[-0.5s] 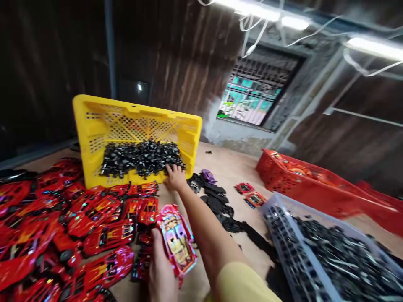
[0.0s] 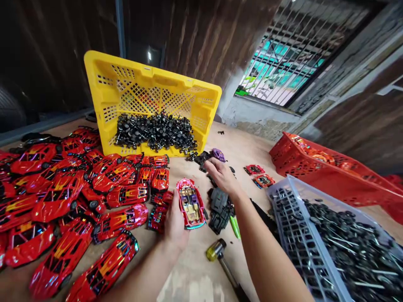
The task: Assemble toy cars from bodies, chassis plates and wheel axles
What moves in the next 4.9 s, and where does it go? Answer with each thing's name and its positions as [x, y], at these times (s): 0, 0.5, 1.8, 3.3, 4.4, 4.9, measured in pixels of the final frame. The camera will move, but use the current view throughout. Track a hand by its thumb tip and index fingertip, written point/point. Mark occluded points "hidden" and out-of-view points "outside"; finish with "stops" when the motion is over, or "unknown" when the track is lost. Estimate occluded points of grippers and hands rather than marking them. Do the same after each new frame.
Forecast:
red toy car body: [190, 204] [190, 199] [256, 224] stops
black chassis plate with motor: [219, 213] [219, 213] [211, 218] [193, 209] [199, 204] [197, 205]
flat black chassis plate: hidden hidden hidden hidden [223, 201] [122, 175]
axle with black wheels: hidden [207, 293] hidden [207, 236] hidden hidden
left hand: [177, 189]/[188, 188] [182, 188]/[185, 185] [226, 213]/[214, 218] [203, 226]/[198, 227] [203, 217]/[195, 204] [109, 173]/[112, 185]
right hand: [206, 162]/[204, 169] [216, 292]/[201, 278] unknown

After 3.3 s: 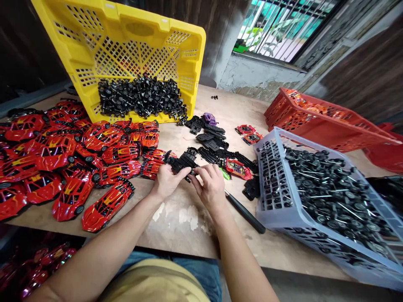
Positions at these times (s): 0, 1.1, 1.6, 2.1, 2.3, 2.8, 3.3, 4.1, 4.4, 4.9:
black chassis plate with motor: [183, 162] [188, 158] [187, 160] [187, 160] [187, 160] [190, 163] [190, 164] [188, 166] [191, 168] [183, 166]
flat black chassis plate: hidden [205, 148] [104, 126] hidden hidden hidden hidden hidden hidden hidden
axle with black wheels: [191, 174] hidden hidden [183, 174] [179, 183] [210, 194] [199, 179] [198, 180] [199, 181] [191, 178]
left hand: [188, 168]/[185, 171] [185, 159]/[181, 154] [90, 122]/[97, 136] [55, 73]/[54, 76] [145, 126]/[148, 128] [197, 157]/[192, 151] [192, 158]/[186, 153] [199, 172]/[199, 168] [200, 173]/[200, 169] [188, 157]/[190, 161]
right hand: [191, 174]/[192, 172] [205, 140]/[210, 145] unknown

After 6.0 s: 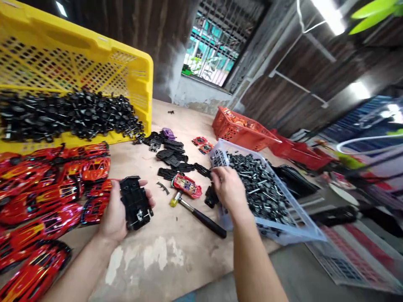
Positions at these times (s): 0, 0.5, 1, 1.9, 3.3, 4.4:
red toy car body: [187, 185] [187, 185] [187, 185] [187, 185] [186, 185] [153, 206]
black chassis plate with motor: [135, 202] [146, 208] [148, 215] [149, 215] [144, 211] [147, 203]
axle with black wheels: [140, 219] [149, 225] [150, 233] [147, 231] [144, 230] hidden
axle with black wheels: hidden hidden hidden [158, 199] [148, 193] hidden
left hand: [119, 181]/[145, 183] [135, 182]/[157, 192] [133, 184]/[161, 195] [143, 183]/[166, 198] [142, 183]/[156, 187] [138, 193]/[152, 179]

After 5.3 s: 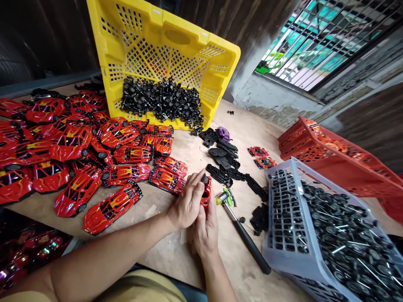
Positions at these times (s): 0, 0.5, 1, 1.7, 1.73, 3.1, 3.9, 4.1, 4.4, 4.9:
red toy car body: [205, 190] [205, 202] [215, 205] [209, 209] [208, 209] [206, 223] [204, 227] [207, 222] [203, 224] [203, 224]
black chassis plate with motor: [204, 183] hidden hidden hidden hidden [204, 215] [203, 216] [207, 225] hidden hidden
left hand: [201, 181]/[207, 171] [208, 183]/[214, 182] [217, 195]/[216, 194] [215, 212]/[215, 209] [214, 212]/[214, 210] [205, 226]/[204, 213] [197, 208]/[199, 203] [194, 218]/[201, 201] [195, 225]/[209, 220] [195, 227]/[207, 223]
right hand: [200, 206]/[208, 186] [212, 198]/[217, 181] [220, 197]/[219, 192] [217, 185]/[216, 199] [211, 185]/[213, 199] [208, 224]/[212, 218] [208, 239]/[210, 229] [206, 242]/[214, 212] [205, 228]/[203, 219] [202, 230]/[202, 221]

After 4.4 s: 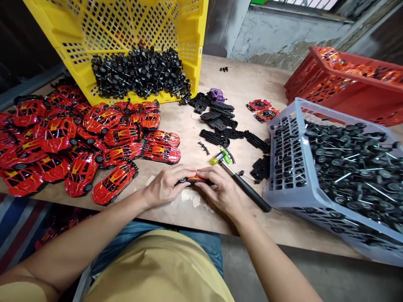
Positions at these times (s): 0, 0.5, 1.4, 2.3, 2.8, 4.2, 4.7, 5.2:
red toy car body: [194, 179] [194, 180] [200, 172] [196, 173] hidden [198, 192] [200, 194] [204, 193]
black chassis plate with motor: hidden hidden [197, 177] hidden hidden hidden hidden [203, 186]
left hand: [189, 183]/[200, 175] [189, 184]/[199, 178] [190, 180]/[188, 166] [190, 180]/[192, 168] [196, 185]/[198, 185] [203, 197]/[204, 186] [196, 190]/[199, 191] [195, 183]/[197, 180]
right hand: [198, 182]/[195, 176] [196, 185]/[194, 178] [207, 178]/[209, 171] [190, 182]/[198, 169] [178, 182]/[196, 176] [201, 191]/[201, 180] [200, 190]/[202, 190] [206, 193]/[210, 188]

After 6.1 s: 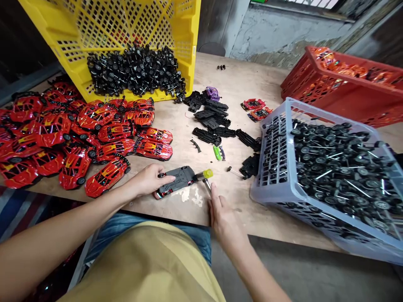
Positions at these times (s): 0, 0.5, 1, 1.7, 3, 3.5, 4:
red toy car body: [174, 185] [176, 183] [177, 185] [193, 172] [172, 177] [119, 147] [65, 117]
black chassis plate with motor: [175, 181] [176, 179] [177, 181] [193, 173] hidden hidden hidden
yellow-tipped mallet with black handle: [213, 198] [212, 190] [212, 185] [220, 179] [211, 189] stops
left hand: [178, 178]/[167, 181] [175, 178]/[165, 180] [175, 179]/[167, 180] [188, 183]/[191, 176] [158, 190]/[158, 181] unknown
right hand: [221, 198]/[217, 177] [219, 188]/[215, 169] [208, 190]/[204, 170] [201, 182]/[213, 168] [230, 171]/[231, 161] [197, 158]/[197, 153] [212, 143]/[213, 136]

